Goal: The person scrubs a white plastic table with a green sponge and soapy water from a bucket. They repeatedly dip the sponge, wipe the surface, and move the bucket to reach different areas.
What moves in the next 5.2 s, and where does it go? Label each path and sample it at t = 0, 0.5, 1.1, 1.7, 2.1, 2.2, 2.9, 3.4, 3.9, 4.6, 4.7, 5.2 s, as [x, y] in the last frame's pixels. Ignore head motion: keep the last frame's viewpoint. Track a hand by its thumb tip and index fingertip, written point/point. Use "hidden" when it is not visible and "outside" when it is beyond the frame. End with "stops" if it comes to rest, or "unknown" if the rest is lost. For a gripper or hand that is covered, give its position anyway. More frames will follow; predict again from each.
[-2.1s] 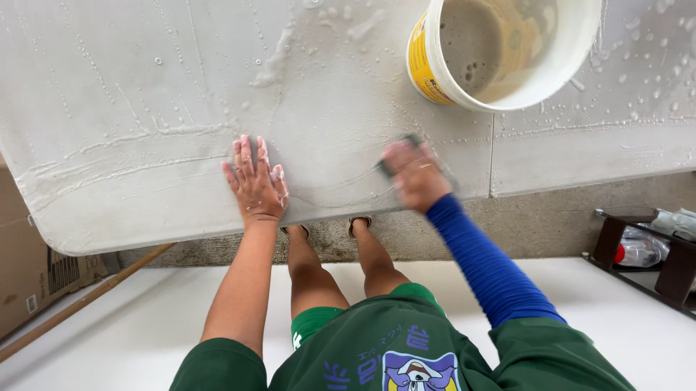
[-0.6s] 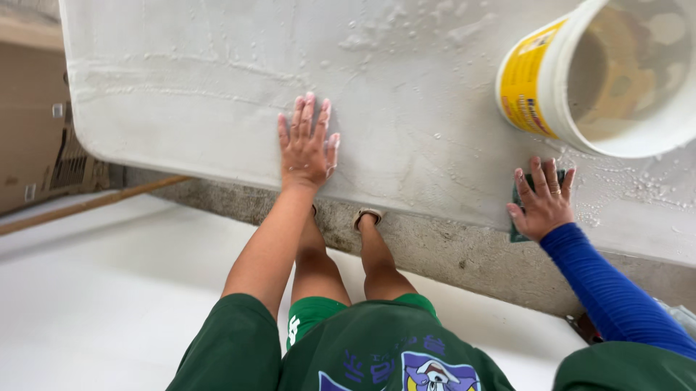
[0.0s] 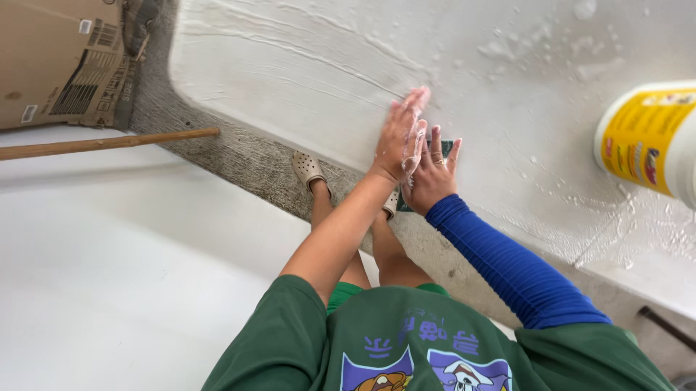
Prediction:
green sponge: [424, 174] [254, 66] [255, 72] [274, 63] [260, 58] [258, 14] [233, 44] [229, 43] [271, 60] [279, 78] [272, 77] outside
left hand: [419, 121]/[423, 90] [183, 34]/[205, 12] [152, 111]/[188, 90] [167, 108]/[197, 87] [175, 101]/[202, 81] [173, 98]/[199, 78] [170, 99]/[202, 78] [166, 119]/[196, 99] [170, 117]/[198, 97] [245, 66]/[247, 42] [268, 54]/[252, 29] outside
right hand: [400, 171]/[409, 134] [226, 64]/[215, 18] [226, 73]/[218, 26] [242, 35]/[252, 29] [231, 35]/[242, 34] [232, 14]/[245, 20] [220, 78]/[240, 71] [215, 69]/[205, 52] [258, 93]/[247, 41] [261, 111]/[242, 66] [265, 125]/[248, 78] outside

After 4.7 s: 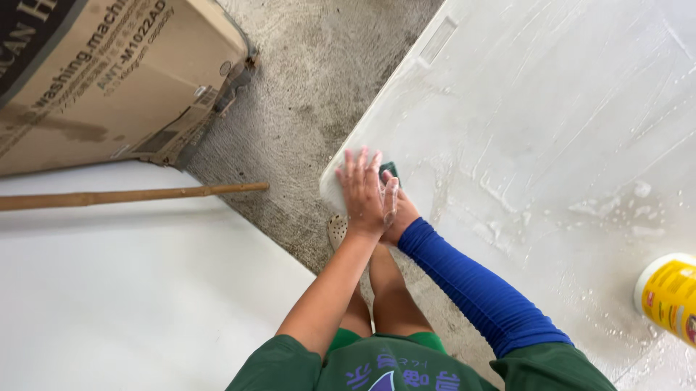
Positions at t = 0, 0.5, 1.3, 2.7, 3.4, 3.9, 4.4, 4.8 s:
green sponge: [378, 187] [437, 75] [449, 209] [491, 112] [506, 110] [451, 261] [532, 193] [625, 121]
left hand: [389, 176]/[375, 151] [467, 57]/[454, 16] [460, 212]/[467, 176] [503, 90]/[519, 47] [517, 95]/[535, 51] [448, 256]/[459, 226] [539, 187]/[557, 156] [640, 116]/[664, 79]
right hand: [356, 219]/[353, 180] [404, 122]/[398, 78] [409, 215]/[433, 184] [493, 100]/[518, 70] [511, 99]/[541, 72] [452, 256]/[474, 235] [531, 190]/[558, 165] [635, 115]/[659, 90]

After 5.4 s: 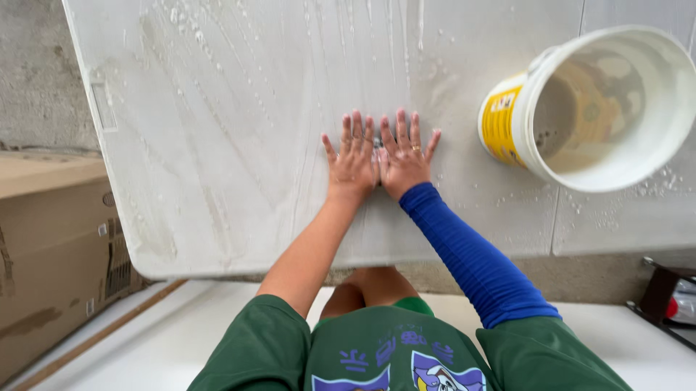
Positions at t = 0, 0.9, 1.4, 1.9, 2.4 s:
green sponge: [377, 157] [423, 24] [406, 99] [477, 224] [526, 122]
white bucket with yellow label: [582, 111] [582, 111] [582, 111] [582, 111] [597, 25]
left hand: [378, 150]/[367, 115] [428, 10]/outside [406, 89]/[408, 46] [476, 216]/[475, 183] [531, 114]/[506, 79]
right hand: [382, 151]/[385, 117] [422, 20]/outside [407, 93]/[430, 59] [482, 219]/[496, 192] [530, 116]/[548, 81]

